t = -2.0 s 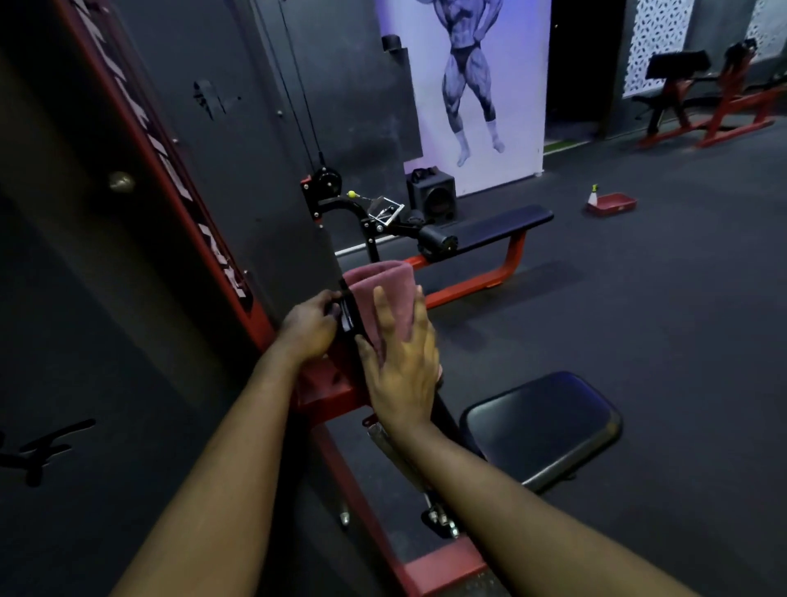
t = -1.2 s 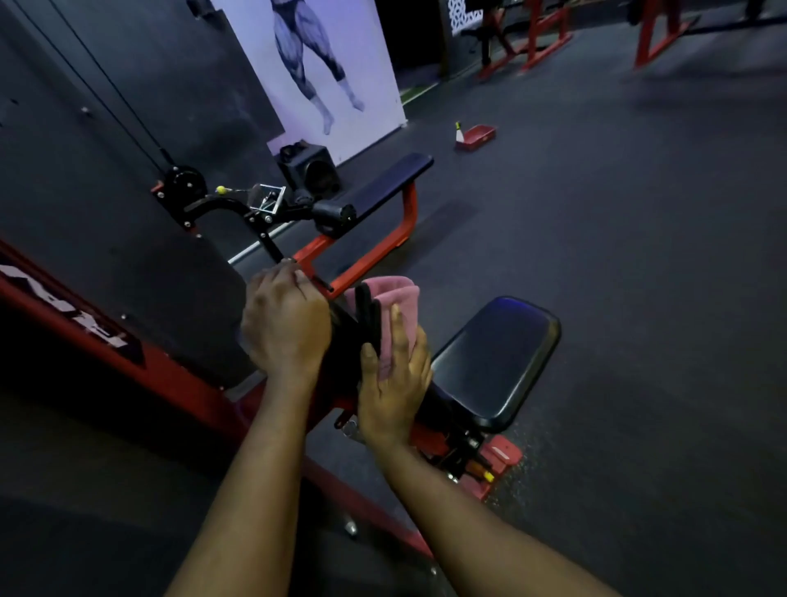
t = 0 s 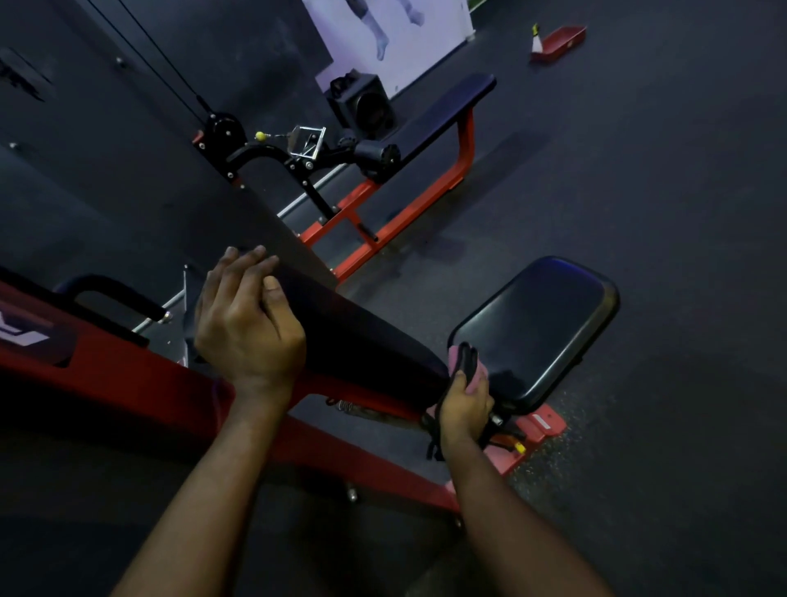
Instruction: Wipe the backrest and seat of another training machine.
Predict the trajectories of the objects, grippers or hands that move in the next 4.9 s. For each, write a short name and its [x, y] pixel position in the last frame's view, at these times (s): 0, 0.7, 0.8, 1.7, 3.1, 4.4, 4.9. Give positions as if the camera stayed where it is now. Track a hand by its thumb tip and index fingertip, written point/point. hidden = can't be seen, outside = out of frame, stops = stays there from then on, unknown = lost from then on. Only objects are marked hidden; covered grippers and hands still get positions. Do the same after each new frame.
pink cleaning cloth with black trim: [465, 372] [455, 365] [462, 371] [384, 342] [522, 239] [539, 252] [585, 276]
left hand: [261, 278]/[270, 260] [264, 281]/[270, 260] [265, 281]/[270, 261] [262, 271]/[257, 232] [445, 256]/[450, 259] [601, 304]/[604, 297] [653, 261]/[649, 275]
right hand: [461, 372]/[477, 368] [456, 366]/[455, 374] [461, 374]/[460, 383] [358, 369]/[393, 329] [528, 250]/[515, 223] [552, 244]/[516, 266] [604, 264]/[593, 290]

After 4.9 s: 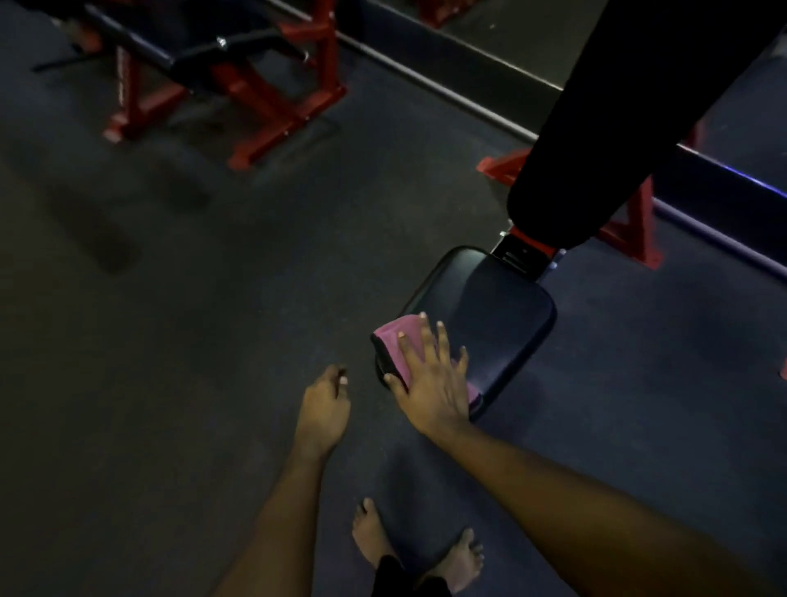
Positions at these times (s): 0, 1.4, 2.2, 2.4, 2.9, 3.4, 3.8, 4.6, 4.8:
pink cleaning cloth with black trim: [411, 352] [413, 356] [427, 355] [441, 368] [455, 356] [474, 364] [452, 345] [428, 314] [421, 299]
left hand: [340, 380]/[346, 371] [371, 386]/[377, 366] [374, 378]/[373, 356] [376, 379]/[373, 359] [378, 374]/[375, 359] [372, 351]/[379, 357] [375, 345]/[383, 348] [374, 346]/[391, 352] [375, 346]/[384, 351]
right hand: [389, 373]/[402, 329] [391, 372]/[391, 331] [409, 374]/[410, 330] [423, 385]/[427, 342] [441, 368]/[449, 327] [450, 378]/[463, 337] [434, 365]/[430, 326] [411, 332]/[401, 301] [403, 314]/[394, 294]

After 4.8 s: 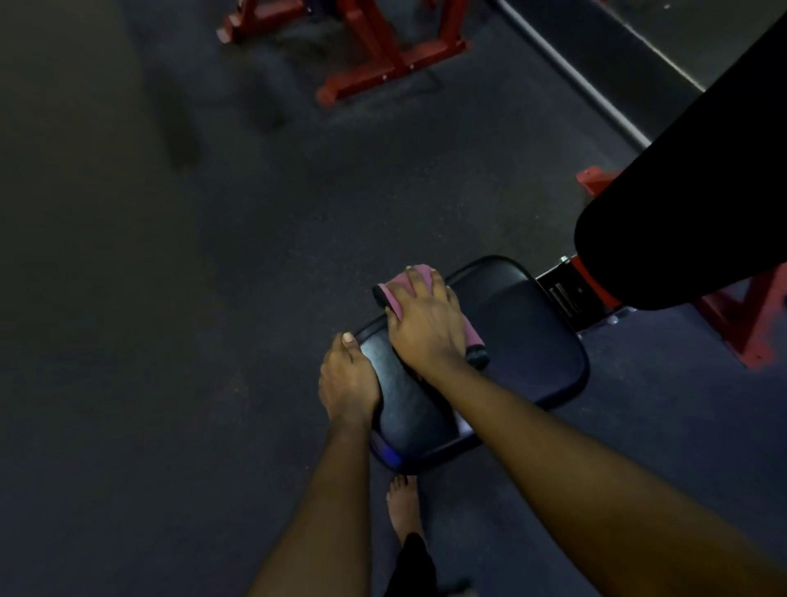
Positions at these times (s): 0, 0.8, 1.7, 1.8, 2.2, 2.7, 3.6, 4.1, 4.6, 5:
pink cleaning cloth with black trim: [422, 302] [461, 280] [539, 361] [512, 378] [491, 370] [492, 288] [557, 343] [496, 284] [568, 337] [463, 352]
right hand: [391, 311]/[393, 284] [437, 293]/[439, 260] [507, 379]/[532, 330] [473, 396]/[499, 346] [458, 371]/[471, 327] [464, 283]/[475, 251] [549, 339]/[576, 313] [469, 283]/[475, 254] [555, 337]/[568, 305] [422, 364]/[415, 323]

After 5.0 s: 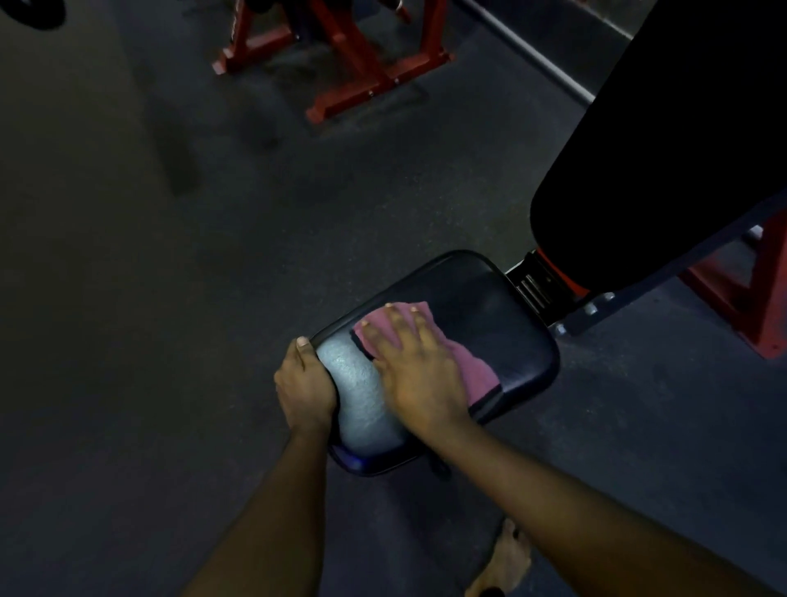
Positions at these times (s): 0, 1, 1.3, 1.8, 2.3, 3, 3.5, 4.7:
pink cleaning cloth with black trim: [421, 347] [367, 435] [410, 444] [463, 419] [505, 404] [548, 327] [518, 309] [407, 269]
left hand: [297, 343]/[306, 339] [290, 344]/[297, 369] [300, 350]/[294, 360] [322, 328]/[309, 325] [327, 329]/[314, 330] [332, 330]/[320, 336] [332, 331]/[320, 338] [298, 338]/[312, 349]
right hand: [379, 361]/[370, 320] [334, 432]/[345, 386] [375, 432]/[426, 414] [430, 406]/[481, 399] [475, 389]/[530, 389] [539, 321]/[558, 325] [478, 283]/[499, 267] [357, 285]/[380, 272]

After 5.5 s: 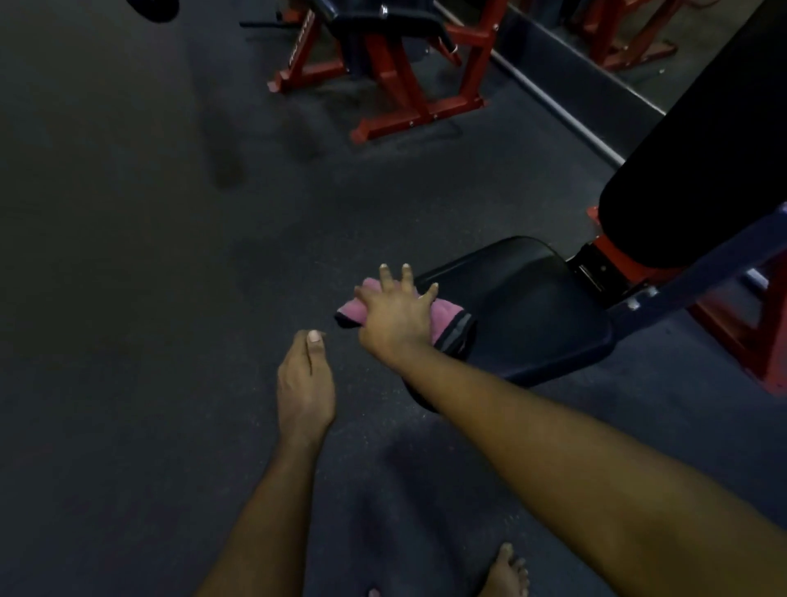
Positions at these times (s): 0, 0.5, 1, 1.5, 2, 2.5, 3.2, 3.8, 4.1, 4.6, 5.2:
pink cleaning cloth with black trim: [400, 313] [416, 349] [534, 354] [564, 340] [497, 375] [505, 404] outside outside hidden hidden hidden
left hand: [309, 335]/[328, 348] [332, 343]/[350, 357] [390, 333]/[402, 344] [398, 349]/[393, 336] [383, 334]/[406, 322] [519, 252]/[453, 247] outside unknown
right hand: [366, 330]/[360, 292] [386, 363]/[377, 306] [506, 351]/[544, 328] [534, 340]/[571, 320] [476, 375]/[522, 351] [513, 290]/[478, 245] outside unknown

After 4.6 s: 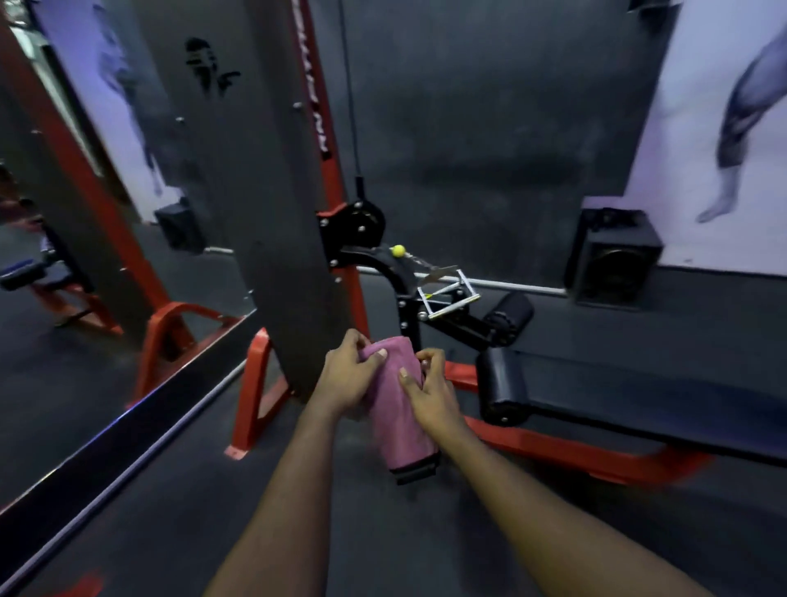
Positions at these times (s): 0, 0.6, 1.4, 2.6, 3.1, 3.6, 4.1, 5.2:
pink cleaning cloth with black trim: [398, 405] [505, 357] [520, 363] [514, 358] [510, 355] [520, 372] [516, 366] [526, 389]
left hand: [381, 352]/[368, 354] [471, 307]/[466, 313] [482, 348]/[486, 345] [491, 353]/[496, 348] stops
right hand: [402, 372]/[417, 360] [519, 330]/[532, 330] [533, 350]/[536, 341] [507, 352]/[522, 342] [504, 350]/[517, 338] [515, 364]/[531, 358] [508, 361]/[525, 352] [524, 368]/[529, 380]

